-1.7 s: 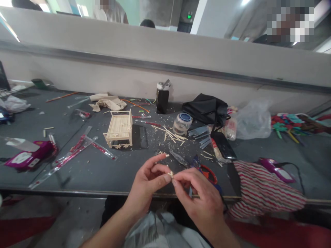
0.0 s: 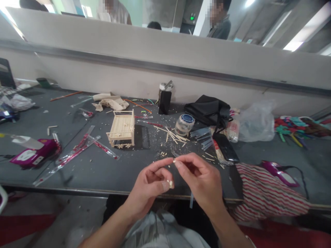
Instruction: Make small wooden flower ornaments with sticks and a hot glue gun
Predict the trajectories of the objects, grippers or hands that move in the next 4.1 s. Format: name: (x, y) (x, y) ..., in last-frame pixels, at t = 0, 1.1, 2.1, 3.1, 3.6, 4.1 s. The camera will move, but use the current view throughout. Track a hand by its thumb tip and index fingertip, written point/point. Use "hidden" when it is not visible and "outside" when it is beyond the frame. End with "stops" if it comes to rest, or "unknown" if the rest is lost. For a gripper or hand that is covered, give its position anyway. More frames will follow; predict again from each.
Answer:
small wooden flower ornament: (171, 184) (170, 177) (170, 176) (179, 179) (176, 185) (161, 182)
tiny wooden stick piece: (174, 161) (173, 178) hidden hidden hidden hidden
left hand: (171, 184)/(173, 161) (170, 177)/(165, 152) (169, 176)/(163, 153) (175, 186)/(173, 161) (180, 191)/(178, 163) (162, 183)/(167, 158)
right hand: (178, 162)/(176, 164) (177, 180)/(174, 183) (176, 182)/(174, 174) (186, 179)/(184, 185) (182, 184)/(178, 186) (196, 169)/(197, 181)

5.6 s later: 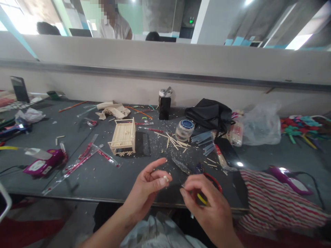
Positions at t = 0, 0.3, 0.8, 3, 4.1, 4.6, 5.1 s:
blue hot glue gun: (209, 182) (209, 182) (209, 182) hidden hidden hidden (228, 200)
left hand: (168, 180)/(166, 160) (164, 175)/(162, 160) (166, 178)/(165, 164) (171, 186)/(166, 163) (172, 185)/(167, 161) (171, 182)/(167, 160) (165, 178)/(160, 158)
right hand: (185, 188)/(187, 195) (186, 187)/(190, 195) (191, 179)/(199, 199) unknown

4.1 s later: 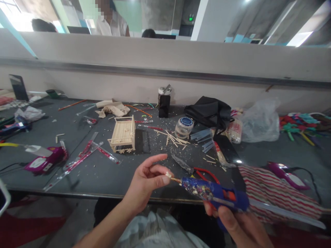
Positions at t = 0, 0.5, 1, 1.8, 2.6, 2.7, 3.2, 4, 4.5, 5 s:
small wooden flower ornament: (169, 175) (168, 173) (162, 170) (152, 166) (164, 148) (162, 147) (159, 147) (162, 151) (163, 153) (163, 154)
blue hot glue gun: hidden hidden (225, 193) hidden (208, 176) stops
left hand: (171, 179)/(166, 157) (170, 176)/(166, 156) (164, 173)/(160, 154) (153, 167)/(150, 154) (164, 149)/(164, 145) (162, 148)/(162, 144) (159, 149)/(159, 145) (162, 152)/(162, 146) stops

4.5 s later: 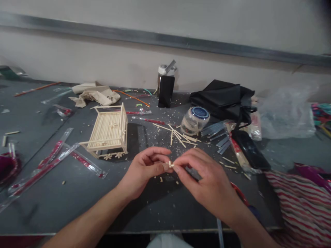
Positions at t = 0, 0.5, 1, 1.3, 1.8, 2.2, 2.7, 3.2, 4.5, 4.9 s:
small wooden flower ornament: (170, 165) (171, 166) (171, 167) (171, 167) (166, 159) (168, 160) (171, 163) (171, 162) (176, 161) (171, 161)
left hand: (170, 167)/(170, 153) (170, 167)/(170, 153) (172, 170)/(171, 154) (171, 168)/(170, 153) (165, 159)/(166, 150) (168, 162)/(168, 152) (171, 166)/(170, 157) (172, 166)/(170, 159) (166, 158)/(166, 159) (171, 168)/(170, 152)
right hand: (178, 165)/(177, 171) (178, 166)/(177, 173) (179, 168)/(177, 176) (177, 169)/(176, 171) (182, 164)/(179, 166) (177, 162)/(173, 164) (177, 162)/(174, 166) (177, 164)/(175, 164) (182, 164)/(180, 166) (177, 163)/(175, 167)

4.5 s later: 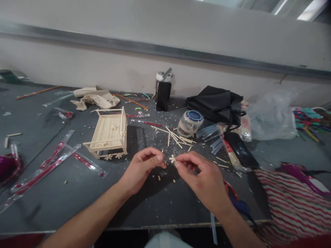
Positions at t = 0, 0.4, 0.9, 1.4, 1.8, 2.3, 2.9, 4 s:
small wooden flower ornament: (172, 159) (168, 160) (165, 160) (166, 161) (166, 161) (164, 158) (165, 158) (160, 153)
blue hot glue gun: (235, 198) (235, 198) (235, 198) (235, 198) (235, 198) (235, 198) (222, 192) (228, 192)
clear jar with blue lid: (190, 123) (190, 123) (190, 123) (190, 123) (191, 123) (195, 127) stops
left hand: (164, 157)/(163, 158) (168, 165)/(167, 151) (167, 163)/(166, 151) (168, 164)/(165, 150) (168, 163)/(165, 151) (166, 160)/(164, 151) (166, 160)/(163, 150) (162, 155)/(159, 151)
right hand: (178, 162)/(176, 163) (173, 161)/(172, 165) (170, 162)/(170, 166) (177, 157)/(176, 156) (186, 125)/(195, 108) (190, 127)/(195, 111) (223, 197)/(220, 185) (172, 164)/(169, 167)

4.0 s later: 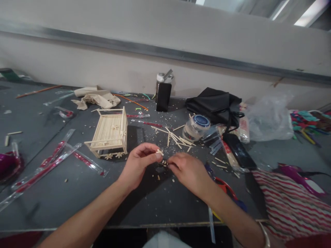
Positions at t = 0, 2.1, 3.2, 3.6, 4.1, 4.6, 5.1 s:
small wooden flower ornament: (160, 153) (163, 158) (164, 159) (164, 159) (164, 159) stops
blue hot glue gun: (227, 191) (216, 183) (209, 178) (210, 178) (211, 179) (208, 141) (207, 120)
left hand: (162, 155)/(159, 151) (164, 159)/(161, 156) (165, 161)/(162, 157) (166, 161)/(162, 157) (165, 161)/(162, 156) (165, 160)/(162, 155) (164, 158)/(161, 154)
right hand: (172, 164)/(169, 167) (225, 190)/(200, 189) (215, 182)/(196, 183) stops

